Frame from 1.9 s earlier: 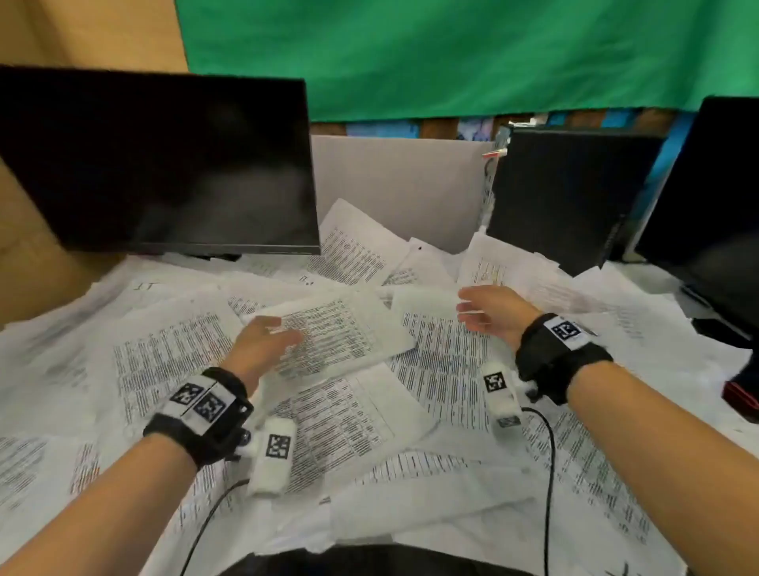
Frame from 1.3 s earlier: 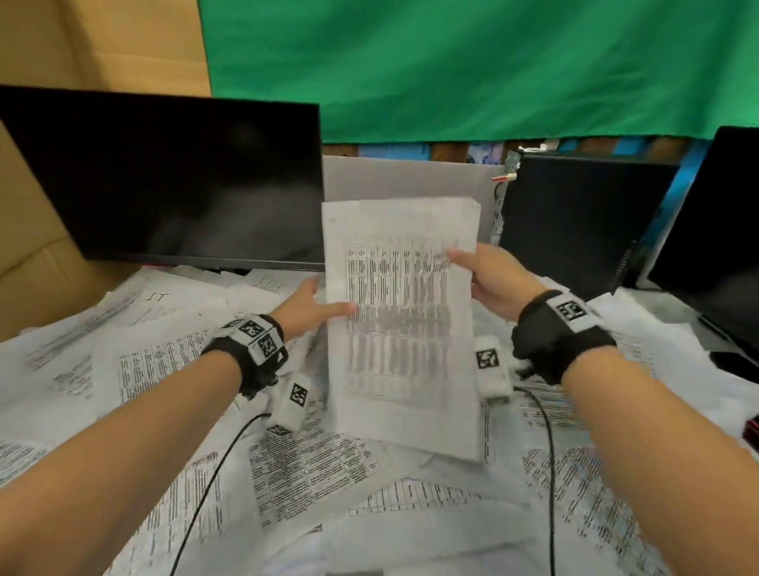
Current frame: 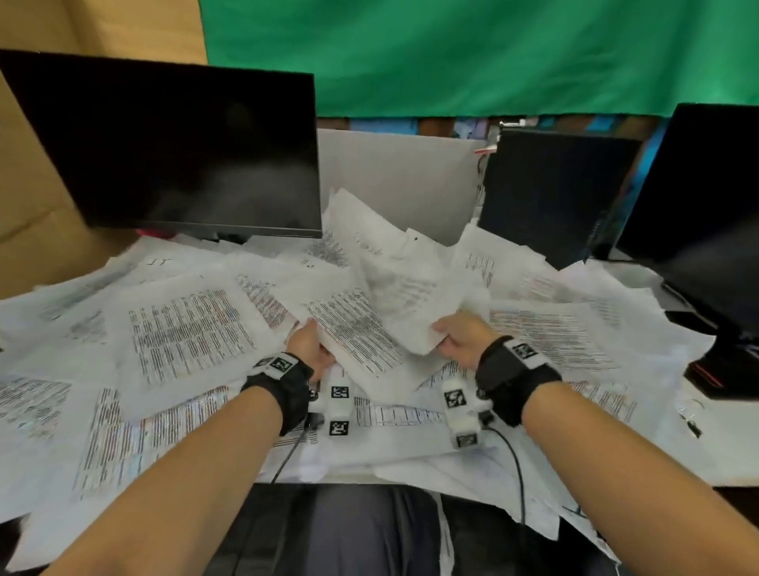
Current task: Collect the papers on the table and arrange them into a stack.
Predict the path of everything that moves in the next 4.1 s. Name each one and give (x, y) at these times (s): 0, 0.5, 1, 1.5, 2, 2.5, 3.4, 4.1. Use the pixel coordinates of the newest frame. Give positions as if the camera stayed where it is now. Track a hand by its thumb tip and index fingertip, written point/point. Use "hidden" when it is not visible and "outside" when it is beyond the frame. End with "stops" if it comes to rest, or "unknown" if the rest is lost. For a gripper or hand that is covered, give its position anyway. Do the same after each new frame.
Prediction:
stack of printed papers: (353, 333) (375, 314) (405, 273) (443, 179) (397, 249) (397, 350) (408, 272) (380, 351)
left hand: (319, 317)/(332, 323) (331, 328)/(325, 313) (360, 298)/(363, 303) (364, 191)/(364, 180) (347, 251)/(351, 251) (374, 348)/(336, 349) (359, 264)/(359, 264) (339, 336)/(349, 352)
right hand: (434, 333)/(433, 325) (479, 331)/(482, 338) (499, 297)/(475, 296) (476, 215)/(476, 200) (440, 269)/(443, 260) (446, 361)/(461, 341) (456, 342)/(459, 315) (436, 306)/(410, 302)

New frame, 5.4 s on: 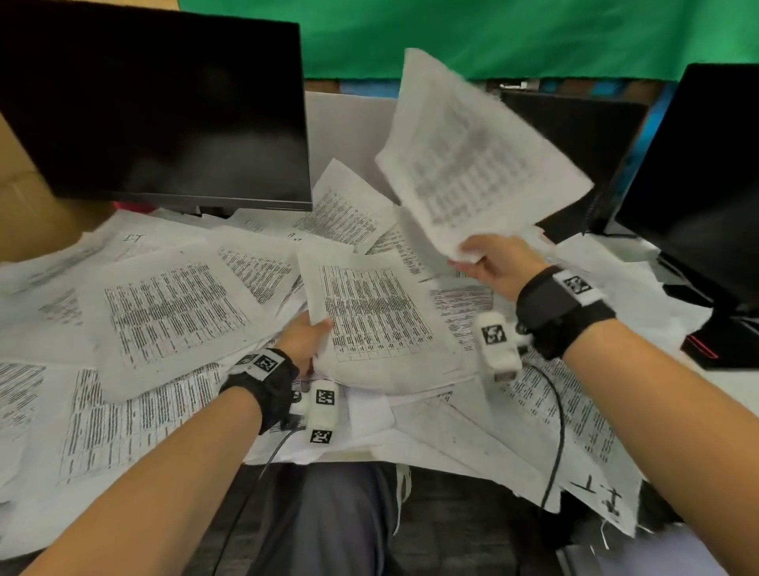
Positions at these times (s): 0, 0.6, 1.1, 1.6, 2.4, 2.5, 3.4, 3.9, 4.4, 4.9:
stack of printed papers: (374, 315) (372, 308) (418, 253) (394, 305) (408, 285) (407, 259) (405, 304) (401, 307) (408, 301) (401, 311)
printed sheet marked IT: (581, 433) (581, 433) (539, 436) (558, 316) (408, 276) (406, 246) (402, 286) hidden hidden hidden
sheet with reddish print: (568, 281) (568, 281) (568, 281) hidden hidden hidden (510, 257) (399, 289) (406, 295) hidden
printed table sheet: hidden hidden hidden hidden hidden hidden hidden (527, 277) (524, 281) (432, 231)
left hand: (330, 318)/(337, 311) (329, 332)/(338, 311) (392, 283)/(402, 292) (370, 318)/(375, 311) (364, 294)/(370, 282) (365, 272)/(368, 263) (366, 300)/(368, 293) (337, 268)/(370, 286) (366, 317)/(370, 292) (360, 282)/(371, 287)
right hand: (465, 251)/(464, 241) (398, 386)/(404, 393) (489, 409)/(491, 362) (552, 276)/(548, 285) (513, 256)/(546, 252) (490, 261)/(524, 244) (497, 252)/(501, 247) (433, 326)/(420, 335) (533, 347)/(509, 304) (427, 282)/(402, 278)

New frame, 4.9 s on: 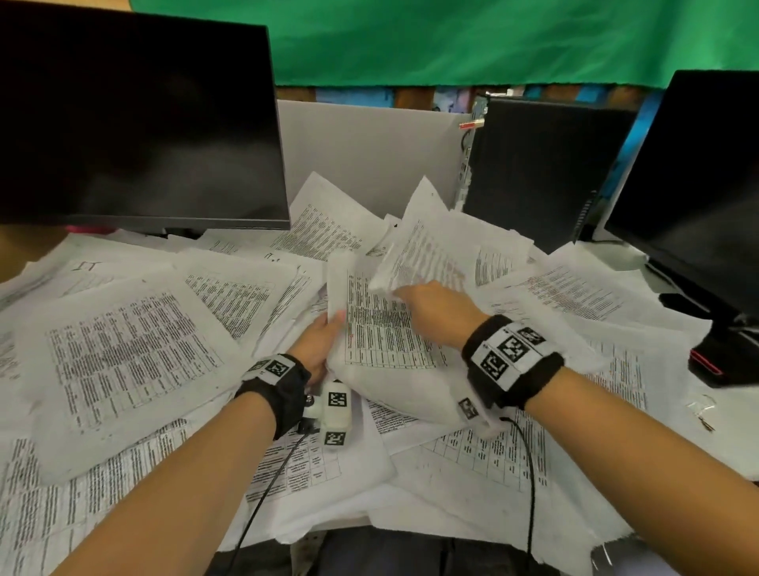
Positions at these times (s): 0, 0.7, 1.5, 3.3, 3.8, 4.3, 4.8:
stack of printed papers: (391, 338) (420, 189) (387, 235) (362, 309) stops
bunch of printed table sheets: (130, 360) (130, 360) (130, 360) (110, 297) (168, 322) (215, 338) (282, 253)
left hand: (346, 309)/(358, 312) (339, 189)/(335, 170) (362, 288)/(333, 276) (88, 322)/(102, 322) (108, 345)/(108, 341) (150, 343)/(144, 345) (221, 260)/(227, 266)
right hand: (419, 309)/(392, 304) (449, 215)/(449, 198) (406, 285)/(411, 276) (258, 324)/(264, 319) (276, 284)/(267, 287) (283, 307)/(282, 310) (361, 248)/(350, 244)

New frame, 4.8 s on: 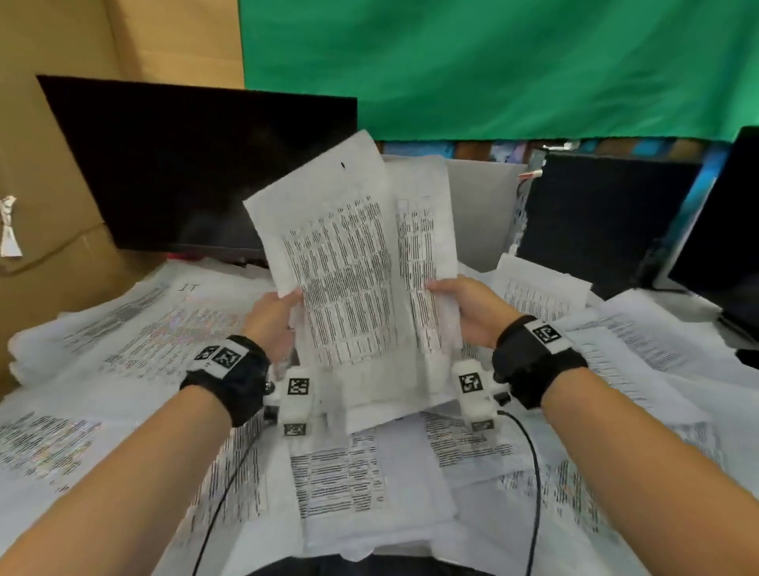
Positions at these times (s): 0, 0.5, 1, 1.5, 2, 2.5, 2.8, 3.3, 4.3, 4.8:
stack of printed papers: (430, 341) (430, 341) (430, 341) (448, 339) (416, 352) stops
bunch of printed table sheets: (356, 285) (473, 208) (462, 272) (447, 320) hidden hidden hidden hidden hidden hidden
printed sheet marked IT: (166, 338) (166, 338) (166, 338) (166, 338) (189, 321) (206, 318) (226, 300) (246, 361) (266, 370) (286, 332)
printed text sheet: hidden hidden hidden (186, 454) (197, 459) (208, 463) (277, 385) (253, 448) hidden hidden
pair of printed table sheets: hidden hidden hidden hidden hidden (107, 324) (107, 324) (107, 324) (153, 331) (147, 188)
left hand: (303, 288)/(305, 294) (397, 193)/(368, 170) (440, 186)/(420, 179) (423, 325)/(395, 314) (260, 299)/(237, 299) (212, 372)/(204, 355) (209, 341)/(216, 313) (190, 357)/(164, 359) (145, 331)/(119, 322) (84, 122)/(82, 108)
right hand: (427, 285)/(415, 280) (491, 231)/(497, 210) (499, 228)/(507, 207) (460, 339)/(492, 329) (370, 315)/(371, 314) (272, 388)/(273, 381) (331, 352)/(324, 349) (307, 352)/(307, 351) (309, 374)/(311, 360) (319, 328)/(327, 323)

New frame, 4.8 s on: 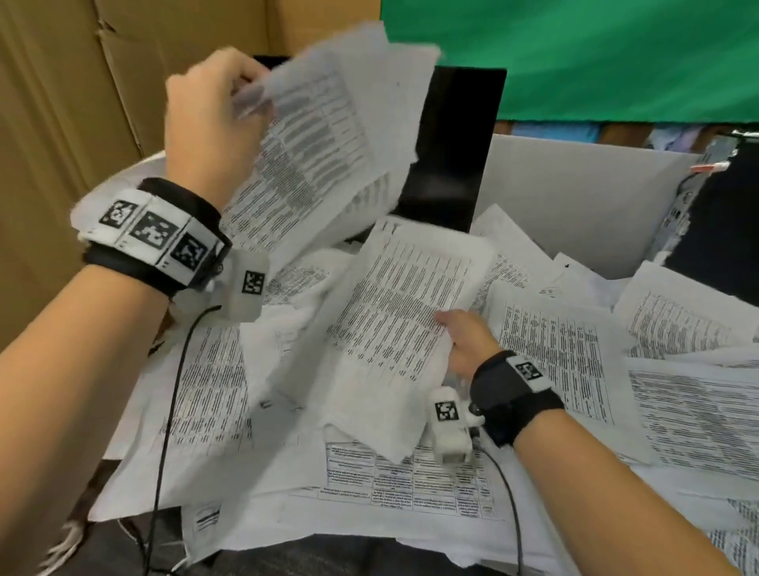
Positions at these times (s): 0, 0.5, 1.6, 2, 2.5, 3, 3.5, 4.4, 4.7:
stack of printed papers: (557, 362) (549, 344) (578, 396) (578, 396) (543, 367) (553, 356) (556, 363) stops
printed sheet marked IT: (397, 315) (551, 319) hidden hidden hidden hidden hidden hidden hidden
pair of printed table sheets: (308, 160) (389, 170) (621, 191) (634, 230) (543, 362) (556, 351) hidden hidden hidden
small bunch of printed sheets: hidden (376, 355) (376, 355) (376, 355) (376, 355) (376, 355) (376, 355) (379, 326) (374, 331)
printed table sheet: hidden hidden hidden hidden hidden (229, 382) (242, 384) (266, 388) (277, 378)
left hand: (264, 94)/(263, 80) (338, 116)/(326, 93) (554, 209)/(529, 185) (582, 238)/(550, 224) (495, 343)/(478, 341) (513, 349)/(506, 349) (342, 328)/(316, 306) (216, 359)/(188, 366) (240, 337)/(234, 317)
right hand: (427, 315)/(432, 311) (597, 307)/(605, 310) (658, 262)/(650, 240) (635, 256)/(651, 242) (600, 336)/(602, 334) (575, 349)/(630, 341) (446, 318)/(477, 314) (413, 345)/(410, 335) (412, 347)/(408, 331)

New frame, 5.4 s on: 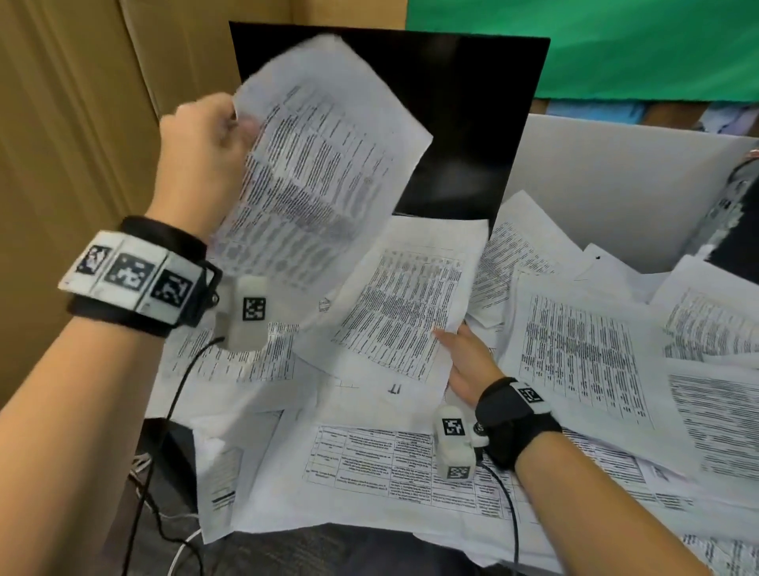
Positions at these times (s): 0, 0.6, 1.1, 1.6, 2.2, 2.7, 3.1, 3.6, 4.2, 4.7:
small bunch of printed sheets: (401, 311) (393, 328) (394, 321) (404, 322) (406, 335) (387, 333) (383, 331) (406, 335) (407, 326) (395, 324)
printed table sheet: (311, 190) (387, 326) hidden hidden hidden hidden hidden hidden hidden hidden
printed text sheet: (293, 261) (293, 261) (270, 255) (328, 254) (399, 327) (386, 330) (382, 329) hidden hidden hidden
printed sheet marked H.R: (231, 354) (231, 354) (231, 354) (231, 354) (231, 354) (265, 323) (275, 256) (367, 230) (413, 316) (401, 315)
left hand: (249, 114)/(245, 140) (345, 286)/(324, 279) (306, 306)/(299, 289) (347, 277)/(345, 270) (409, 293)/(399, 298) (224, 318)/(207, 311) (213, 237)/(212, 245) (319, 222)/(312, 218) (386, 320)/(357, 279) (274, 292)/(287, 283)
right hand: (435, 334)/(429, 318) (442, 297)/(427, 308) (421, 338)/(421, 322) (424, 341)/(426, 319) (418, 343)/(422, 326) (424, 343)/(424, 332) (422, 346)/(419, 326) (416, 347)/(418, 322) (422, 336)/(423, 326) (425, 341)/(424, 328)

